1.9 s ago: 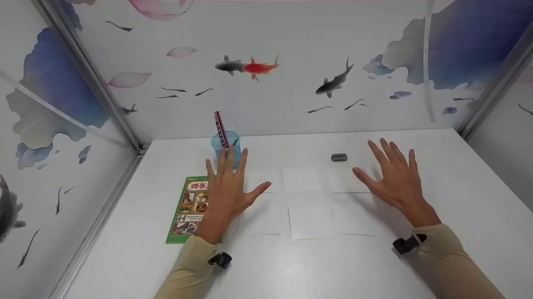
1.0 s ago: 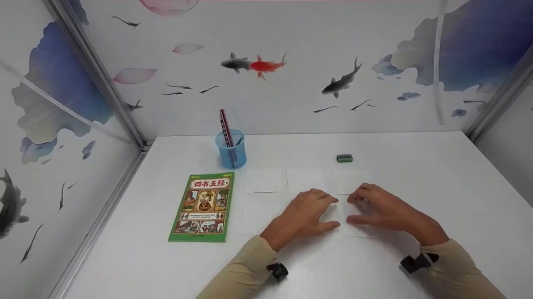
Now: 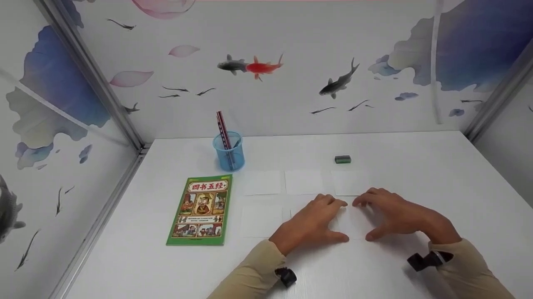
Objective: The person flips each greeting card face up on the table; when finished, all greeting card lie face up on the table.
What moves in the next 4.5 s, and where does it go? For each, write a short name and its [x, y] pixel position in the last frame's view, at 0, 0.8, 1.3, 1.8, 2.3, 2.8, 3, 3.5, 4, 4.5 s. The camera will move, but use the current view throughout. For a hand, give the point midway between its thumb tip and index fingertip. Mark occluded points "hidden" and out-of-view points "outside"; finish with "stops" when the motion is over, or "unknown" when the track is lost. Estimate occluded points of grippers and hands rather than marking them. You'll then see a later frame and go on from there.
pink carnation greeting card: [363, 221] [363, 221] [367, 224] [362, 207] [358, 193] [357, 195] [364, 209] [364, 218] stops
left hand: [350, 220] [356, 220] [355, 221] [350, 196] [347, 183] [348, 188] [354, 203] [349, 209] [308, 222] [306, 223]
right hand: [361, 223] [359, 223] [357, 210] [363, 202] [360, 199] [361, 189] [365, 200] [366, 209] [334, 215] [319, 225]

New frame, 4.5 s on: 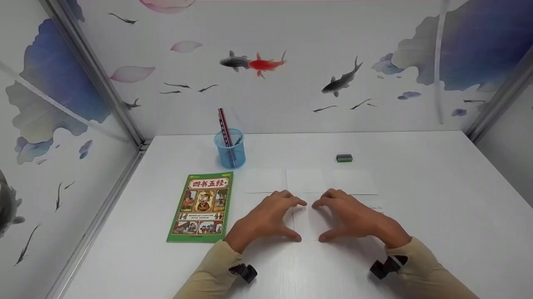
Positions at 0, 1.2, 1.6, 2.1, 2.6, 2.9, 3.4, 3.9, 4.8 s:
red calligraphy card reading 桃李满天下: [316, 223] [314, 220] [308, 213] [302, 219] [311, 213] stops
left hand: [307, 221] [311, 197] [306, 197] [307, 195] [303, 209] [303, 212] [277, 213] [263, 219] [265, 219]
right hand: [320, 224] [322, 200] [318, 194] [311, 198] [319, 203] [320, 213] [319, 211] [278, 216] [272, 220]

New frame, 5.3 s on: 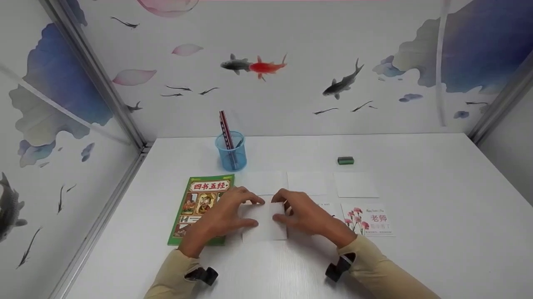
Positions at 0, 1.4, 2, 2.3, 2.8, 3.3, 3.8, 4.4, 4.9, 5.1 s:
plum blossom greeting card: [265, 221] [261, 191] [258, 218] [265, 217] stops
left hand: [264, 213] [254, 186] [270, 200] [265, 206] [262, 210] [264, 210] [306, 200] [339, 185] [345, 184] [346, 187]
right hand: [276, 210] [279, 193] [270, 199] [275, 207] [277, 217] [277, 218] [330, 194] [363, 179] [361, 182] [365, 174]

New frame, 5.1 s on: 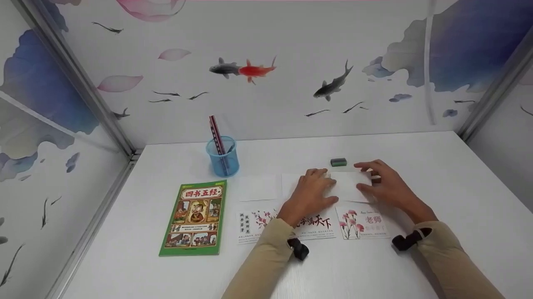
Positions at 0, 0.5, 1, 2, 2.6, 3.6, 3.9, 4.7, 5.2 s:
red calligraphy card reading 老师您辛苦了: [351, 186] [348, 168] [340, 180] [341, 179] [347, 183] stops
left hand: [340, 189] [350, 169] [334, 171] [337, 173] [336, 189] [321, 188] [298, 183] stops
right hand: [358, 176] [354, 158] [351, 166] [358, 167] [362, 182] [354, 181] [331, 182] [308, 185] [315, 165]

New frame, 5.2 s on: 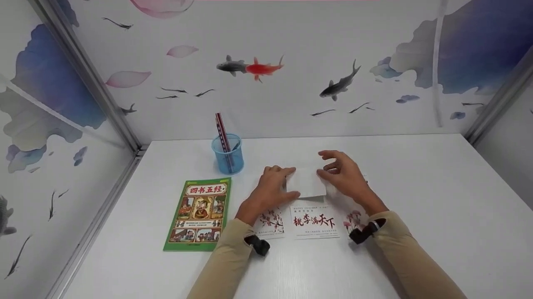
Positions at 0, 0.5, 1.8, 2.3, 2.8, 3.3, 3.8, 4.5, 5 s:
left hand: [301, 181] [311, 171] [296, 164] [296, 183] [297, 189] [286, 182] [256, 185] stops
right hand: [320, 164] [309, 163] [318, 171] [316, 186] [316, 190] [307, 184] [278, 190] [271, 184] [270, 186]

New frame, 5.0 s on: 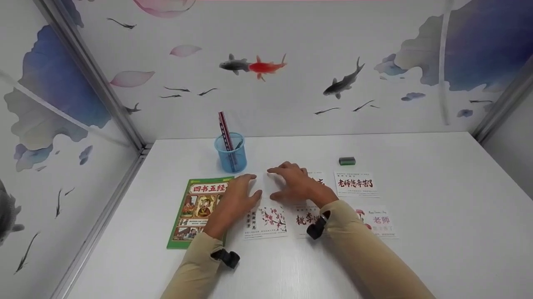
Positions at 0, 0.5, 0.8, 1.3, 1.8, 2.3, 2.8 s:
sunflower greeting card: [266, 184] [265, 184] [264, 182] [270, 172] [267, 175] [270, 175] [266, 178]
left hand: [263, 183] [264, 182] [268, 179] [268, 163] [268, 171] [266, 170] [255, 176]
right hand: [273, 185] [272, 182] [276, 169] [275, 160] [276, 165] [286, 162] [280, 183]

